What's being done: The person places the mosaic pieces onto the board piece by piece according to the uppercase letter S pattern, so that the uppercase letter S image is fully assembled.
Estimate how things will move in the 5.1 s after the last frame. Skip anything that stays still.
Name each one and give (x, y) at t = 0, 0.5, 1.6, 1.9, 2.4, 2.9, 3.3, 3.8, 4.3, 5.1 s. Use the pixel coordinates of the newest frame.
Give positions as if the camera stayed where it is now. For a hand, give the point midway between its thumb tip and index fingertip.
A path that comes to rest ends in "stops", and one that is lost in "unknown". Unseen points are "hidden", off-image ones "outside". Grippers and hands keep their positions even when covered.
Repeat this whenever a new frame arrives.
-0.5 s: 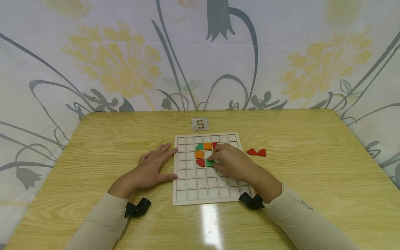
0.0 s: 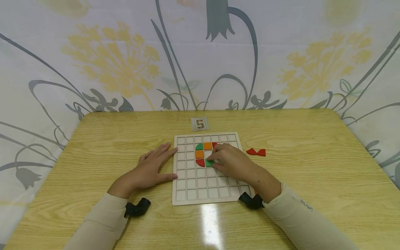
red quarter-circle tile: (251, 151) (251, 151) (251, 151) (250, 152) (251, 151) (250, 150) (250, 150) (249, 149) (251, 148) (243, 141)
right hand: (212, 164) (211, 164) (248, 146) (250, 150) (251, 152) (251, 152) (251, 152) (251, 150) (250, 150) (243, 144)

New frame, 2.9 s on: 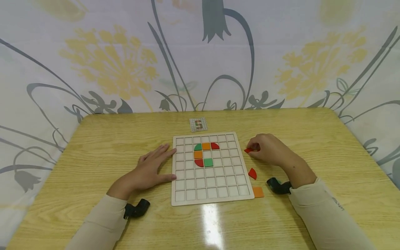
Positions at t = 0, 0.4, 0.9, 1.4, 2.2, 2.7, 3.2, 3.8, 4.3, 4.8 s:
red quarter-circle tile: (248, 150) (248, 150) (247, 148) (249, 148) (241, 141) (237, 143) (234, 145) (226, 154) (221, 155) (217, 158)
right hand: (249, 152) (249, 152) (249, 149) (249, 149) (241, 144) (237, 143) (232, 144) (226, 151) (222, 154) (217, 156)

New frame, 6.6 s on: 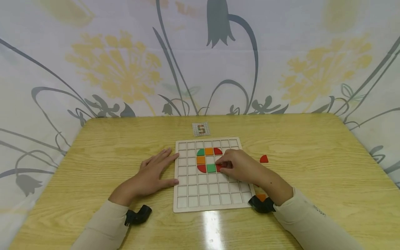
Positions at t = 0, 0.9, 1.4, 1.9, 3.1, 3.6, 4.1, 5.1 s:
right hand: (219, 167) (219, 167) (224, 160) (243, 153) (262, 160) (263, 161) (264, 161) (281, 193)

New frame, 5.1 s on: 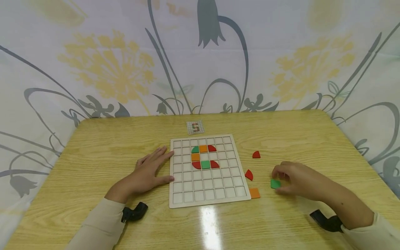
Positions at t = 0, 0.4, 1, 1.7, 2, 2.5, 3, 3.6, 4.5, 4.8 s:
green square tile: (276, 183) (275, 182) (249, 177) (217, 172) stops
right hand: (272, 186) (272, 184) (249, 179) (218, 174) (218, 176) (219, 177) (218, 176) (218, 175) (225, 167) (237, 156)

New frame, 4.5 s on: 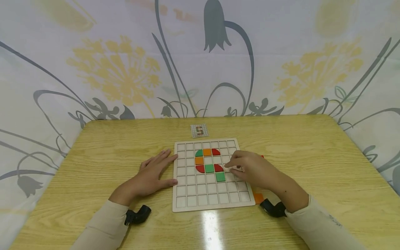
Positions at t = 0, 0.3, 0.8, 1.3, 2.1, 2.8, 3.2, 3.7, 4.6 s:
red quarter-circle tile: (262, 157) (262, 157) (262, 157) (260, 159) (259, 159) (255, 159) (255, 160) (257, 161) (248, 157)
right hand: (229, 171) (241, 160) (258, 156) (260, 159) (259, 160) (256, 161) (256, 161) (258, 161) (248, 159)

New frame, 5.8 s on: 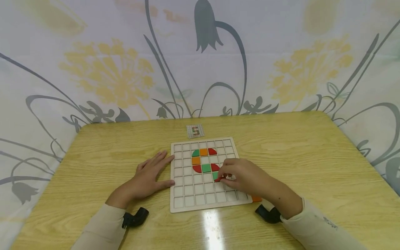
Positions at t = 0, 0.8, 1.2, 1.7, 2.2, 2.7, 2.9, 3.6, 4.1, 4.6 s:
red quarter-circle tile: (218, 179) (218, 182) (218, 182) (218, 185) (219, 188) (220, 188) (219, 188) stops
right hand: (221, 182) (220, 185) (220, 185) (220, 187) (221, 189) (222, 189) (221, 189) (219, 188) (219, 188) (237, 170)

